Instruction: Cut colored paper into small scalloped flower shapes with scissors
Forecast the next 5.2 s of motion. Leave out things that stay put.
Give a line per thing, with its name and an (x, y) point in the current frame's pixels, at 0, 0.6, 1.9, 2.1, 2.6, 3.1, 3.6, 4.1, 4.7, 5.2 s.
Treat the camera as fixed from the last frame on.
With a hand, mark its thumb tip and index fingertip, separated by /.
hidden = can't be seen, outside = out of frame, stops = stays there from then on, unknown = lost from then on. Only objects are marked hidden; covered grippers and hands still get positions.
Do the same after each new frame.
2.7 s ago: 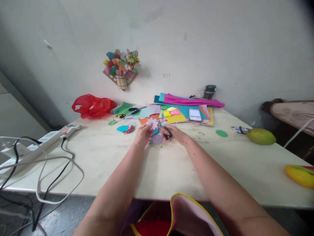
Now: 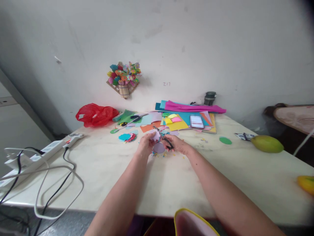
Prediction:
black-handled scissors: (165, 140) (165, 139) (164, 139) (165, 139) (166, 140) (165, 140) (166, 140) (166, 140) (170, 136) (171, 135)
left hand: (156, 133)/(154, 133) (156, 132)/(153, 132) (155, 131)/(153, 132) (155, 132)/(153, 132) (156, 133)/(154, 133) (156, 133)/(154, 132) (156, 133)/(154, 132) (154, 133)/(152, 133) (148, 133)/(148, 133) (153, 136)/(153, 134)
right hand: (160, 143)/(162, 143) (159, 143)/(161, 143) (158, 143)/(162, 143) (160, 143)/(162, 144) (161, 143)/(163, 143) (161, 143)/(162, 143) (161, 144)/(162, 143) (161, 144)/(163, 143) (163, 139)/(167, 139) (166, 138)/(167, 138)

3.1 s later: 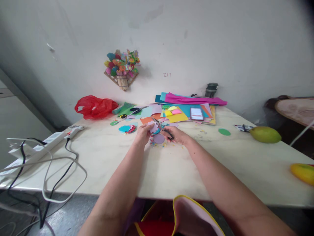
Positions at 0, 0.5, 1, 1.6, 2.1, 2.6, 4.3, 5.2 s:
black-handled scissors: (164, 131) (165, 131) (165, 130) (169, 127) (170, 126) (170, 125) (178, 122) (182, 128)
lilac scalloped paper flower: (153, 127) (152, 126) (153, 126) (152, 124) (155, 126) (159, 133) (126, 129) (126, 129)
left hand: (155, 124)/(153, 123) (155, 124)/(153, 123) (153, 124)/(151, 124) (148, 125)/(147, 124) (152, 127)/(152, 125) (157, 130)/(158, 131) unknown
right hand: (160, 134)/(161, 134) (160, 134)/(161, 134) (160, 135)/(162, 134) (162, 130)/(166, 130) (165, 129)/(166, 129) (163, 130)/(165, 126) (174, 125)/(177, 124) (181, 130)/(185, 129)

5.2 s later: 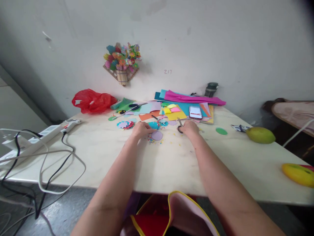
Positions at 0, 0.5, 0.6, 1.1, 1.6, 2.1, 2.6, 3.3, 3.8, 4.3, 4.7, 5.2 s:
lilac paper circle: (158, 136) (157, 136) (158, 135) (155, 126) (153, 122) (152, 122) (151, 120) (156, 122) (158, 126) (157, 125) (157, 123) (155, 122)
left hand: (155, 130)/(150, 130) (157, 135)/(154, 132) (157, 133)/(154, 132) (155, 125)/(151, 128) (154, 121)/(151, 124) (153, 121)/(150, 124) (151, 120)/(149, 122) (154, 123)/(156, 121) (157, 126)/(156, 128) (156, 124)/(155, 126) (155, 123)/(154, 125) (155, 123)/(156, 123)
right hand: (179, 128)/(183, 127) (181, 129)/(183, 127) (181, 129)/(183, 126) (182, 129)/(183, 126) (163, 129)/(162, 126) (160, 127)/(160, 122) (166, 121)/(163, 117) (161, 121)/(161, 115) (169, 115)/(164, 115) unknown

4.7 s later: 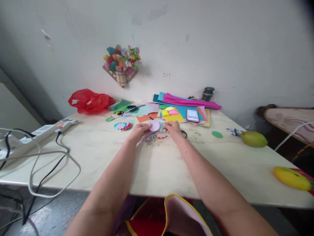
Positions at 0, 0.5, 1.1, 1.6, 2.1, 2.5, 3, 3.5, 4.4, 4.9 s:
left hand: (153, 125)/(152, 127) (152, 125)/(154, 125) (154, 126)/(155, 127) (156, 128)/(153, 130) (155, 127)/(152, 128) (156, 127)/(153, 129) (157, 129)/(154, 130) stops

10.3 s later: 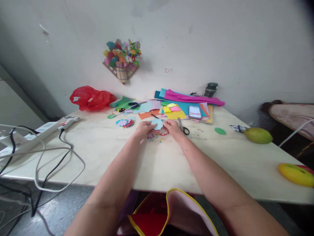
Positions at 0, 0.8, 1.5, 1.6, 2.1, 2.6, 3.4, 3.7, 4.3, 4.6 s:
black-handled scissors: (182, 128) (182, 128) (182, 128) (182, 128) (180, 128) (180, 128) (171, 119) (164, 123) stops
light blue scalloped paper flower: (157, 124) (157, 124) (157, 124) (157, 124) (153, 120) (152, 118) stops
left hand: (160, 125)/(156, 127) (159, 124)/(157, 127) (159, 124)/(156, 127) (159, 124)/(155, 127) (155, 119)/(153, 122) (154, 118)/(152, 120) (150, 117)/(150, 118) stops
right hand: (162, 122)/(162, 126) (162, 124)/(161, 125) (162, 124)/(162, 125) (163, 124)/(162, 125) (182, 126)/(184, 124) (182, 130)/(182, 126) (167, 121)/(168, 120) (162, 123)/(164, 127) (159, 126)/(161, 130) (158, 127)/(160, 130)

